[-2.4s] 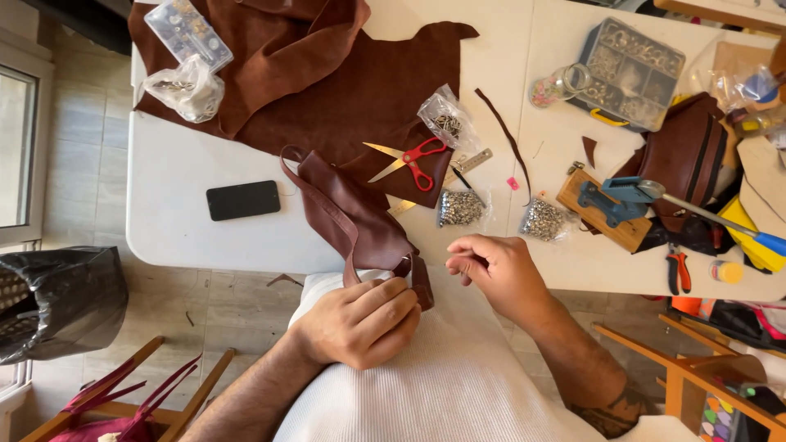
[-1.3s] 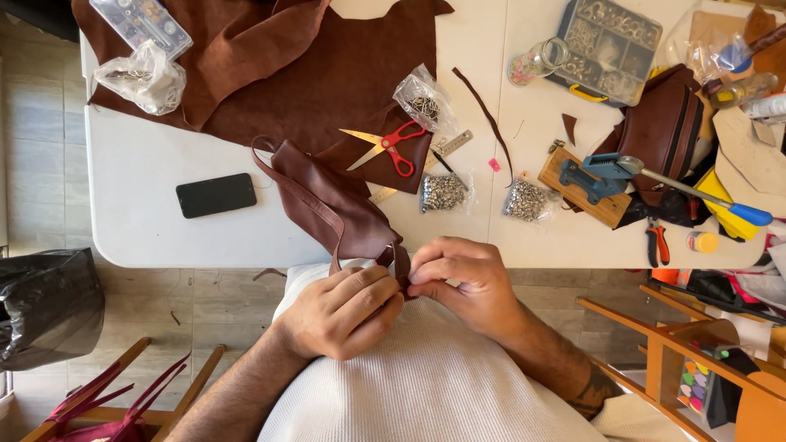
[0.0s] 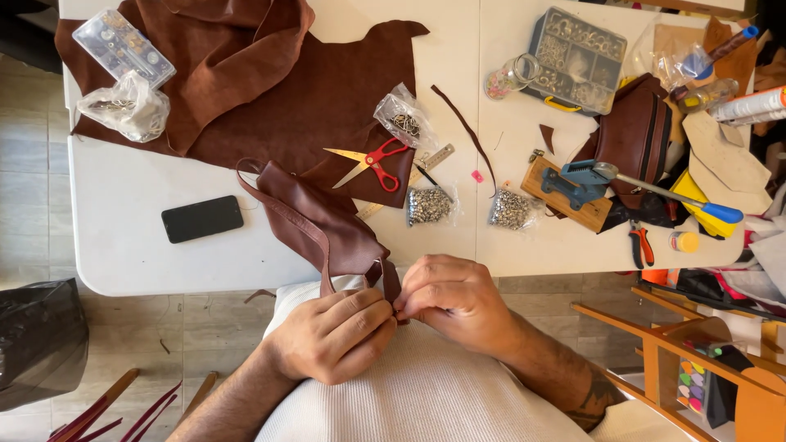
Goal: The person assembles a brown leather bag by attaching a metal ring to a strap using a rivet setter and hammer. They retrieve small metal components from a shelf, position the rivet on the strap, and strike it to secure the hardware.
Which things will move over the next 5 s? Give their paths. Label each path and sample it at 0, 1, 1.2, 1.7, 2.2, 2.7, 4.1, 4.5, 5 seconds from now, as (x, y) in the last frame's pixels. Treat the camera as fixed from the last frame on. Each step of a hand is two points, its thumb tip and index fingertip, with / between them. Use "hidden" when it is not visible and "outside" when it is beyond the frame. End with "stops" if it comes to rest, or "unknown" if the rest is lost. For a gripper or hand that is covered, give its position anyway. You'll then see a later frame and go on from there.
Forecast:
brown leather bag with strap: (319, 226) (323, 223) (322, 225) (326, 223) (331, 223) (333, 226) (327, 219) (326, 219) (346, 225)
left hand: (384, 323)/(386, 323) (378, 315)/(384, 316) (378, 316)/(385, 316) (381, 315)/(384, 319) (380, 318)/(378, 316) (373, 318)/(377, 312) (399, 299)/(398, 274) (391, 311)/(392, 291) (403, 316)/(396, 283)
right hand: (396, 305)/(405, 316) (401, 311)/(405, 312) (404, 314)/(408, 315) (405, 315)/(407, 316) (407, 325)/(405, 324) (400, 326)/(399, 326) (398, 285)/(399, 288) (407, 301)/(405, 285) (415, 298)/(414, 293)

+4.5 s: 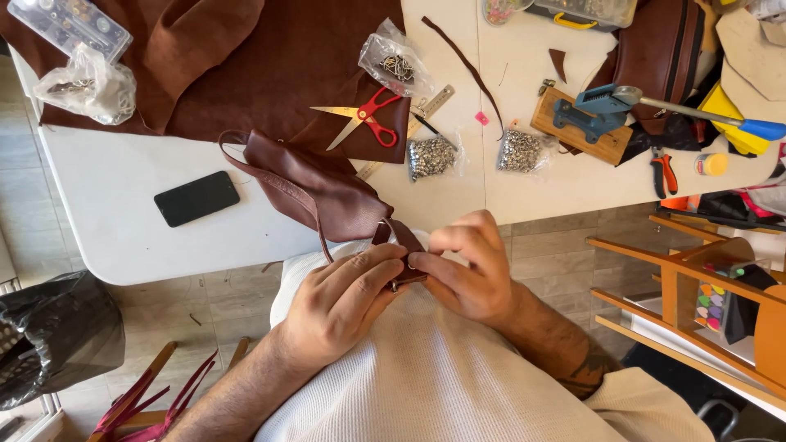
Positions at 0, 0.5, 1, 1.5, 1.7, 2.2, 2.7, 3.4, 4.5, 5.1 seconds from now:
brown leather bag with strap: (317, 192) (340, 195) (324, 188) (323, 183) (342, 191) (336, 187) (358, 170) (363, 152) (381, 156) (389, 152)
left hand: (400, 283)/(399, 262) (414, 284)/(403, 251) (389, 238)/(405, 218) (400, 240)/(402, 214) (400, 253)/(401, 223) (392, 258)/(389, 247) (387, 231)/(390, 216) (384, 205)/(380, 204) (408, 207)/(403, 204) (414, 205)/(406, 202)
right hand: (416, 270)/(413, 253) (424, 267)/(423, 262) (421, 254)/(419, 239) (417, 238)/(425, 248) (410, 255)/(423, 263) (384, 262)/(391, 255) (487, 157)/(490, 148) (524, 84)/(525, 86) (554, 111)/(555, 119) (547, 111)/(544, 113)

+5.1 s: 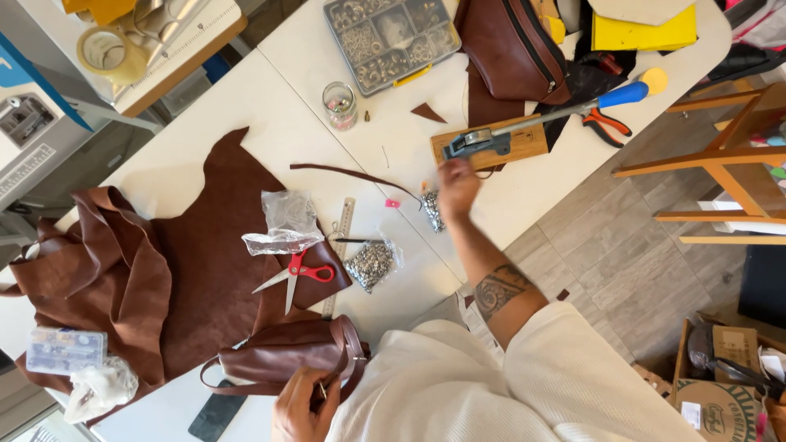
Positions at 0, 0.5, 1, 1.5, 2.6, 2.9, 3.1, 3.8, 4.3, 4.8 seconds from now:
brown leather bag with strap: (290, 354) (284, 370) (281, 369) (286, 367) (277, 363) (275, 366) (272, 366) (273, 356) (278, 363) (278, 372)
small brass press die: (367, 117) (367, 117) (367, 117) (367, 117) (367, 117) (367, 117) (367, 117) (342, 128) (370, 179) (369, 244)
left hand: (337, 383)/(329, 384) (335, 405)/(332, 400) (340, 389)/(333, 384) (340, 393)/(335, 389) (335, 408)/(330, 407) (333, 404)/(328, 401) (327, 400)/(324, 396) (335, 402)/(328, 399) (345, 388)/(340, 384) (346, 395)/(340, 391)
right hand: (440, 165)/(439, 169) (419, 172)/(416, 176) (448, 191)/(454, 183) (466, 157)/(464, 159) (449, 153)/(454, 152) (446, 154)/(458, 150) (424, 178)/(431, 173) (399, 125)/(396, 124) (436, 157)/(427, 159) (421, 204)/(421, 195)

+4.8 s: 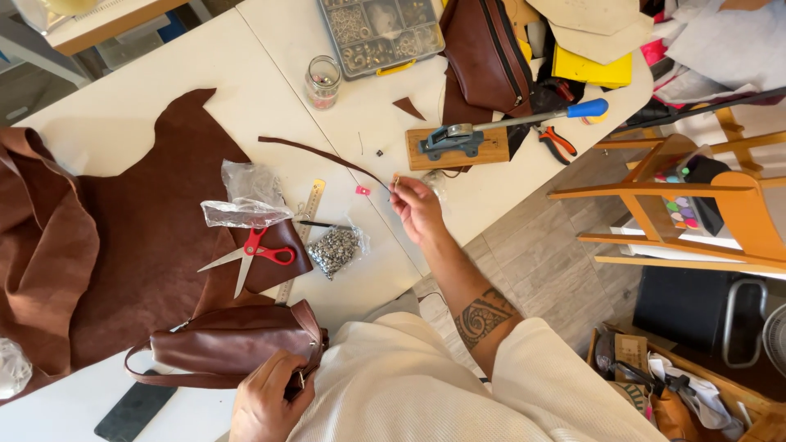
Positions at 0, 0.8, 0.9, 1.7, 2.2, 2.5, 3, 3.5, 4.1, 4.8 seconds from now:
brown leather bag with strap: (236, 344) (226, 354) (225, 356) (226, 353) (221, 362) (216, 358) (276, 271) (273, 275) (287, 261) (295, 261)
compartment hardware box with clear lid: (382, 28) (382, 28) (382, 28) (382, 28) (382, 28) (382, 28) (382, 28) (378, 24) (395, 13) (404, 11)
small brass press die: (395, 182) (388, 234) (389, 228) (387, 225) (402, 223) (436, 218) hidden hidden hidden hidden
left hand: (309, 370)/(304, 366) (309, 379)/(301, 374) (309, 379)/(300, 375) (307, 383)/(301, 379) (305, 375)/(296, 371) (303, 350)/(296, 341) (352, 270)/(351, 268) (371, 264)/(373, 265) (397, 253)/(393, 249) (396, 249)/(390, 245)
right hand: (395, 188)/(396, 179) (387, 241)/(391, 233) (387, 237)/(392, 230) (387, 230)/(385, 225) (404, 221)/(404, 231) (453, 217)/(445, 209) outside (424, 49)/(428, 64) (445, 31)/(441, 49) outside

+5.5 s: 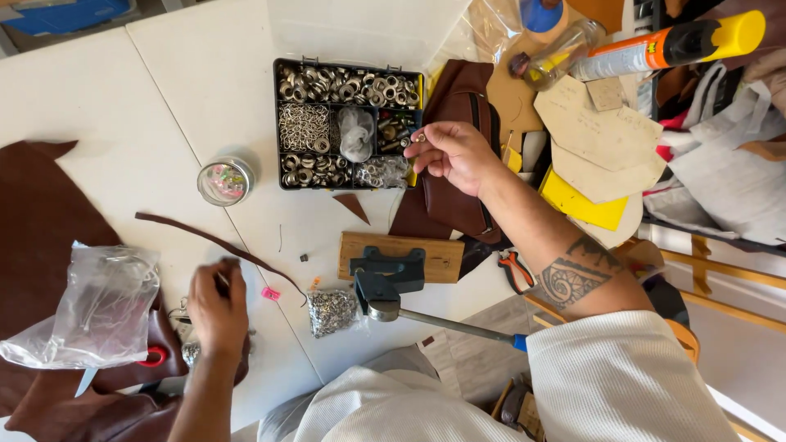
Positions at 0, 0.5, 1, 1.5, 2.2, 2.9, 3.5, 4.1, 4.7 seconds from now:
brown leather bag with strap: (117, 417) (163, 354) (187, 276) stops
left hand: (232, 273)/(223, 272) (198, 212)/(183, 212) (199, 208)/(190, 214) (198, 207)/(189, 213) (202, 208)/(191, 212) (199, 205)/(189, 212) (196, 207)/(188, 213) (201, 209)/(189, 211) (203, 212)/(191, 212)
right hand: (426, 129)/(414, 139) (425, 145)/(424, 135) (408, 134)/(403, 138) (429, 149)/(417, 143) (427, 158)/(403, 141) (423, 148)/(398, 127) (425, 162)/(396, 142) (433, 177)/(414, 156) (430, 160)/(400, 136)

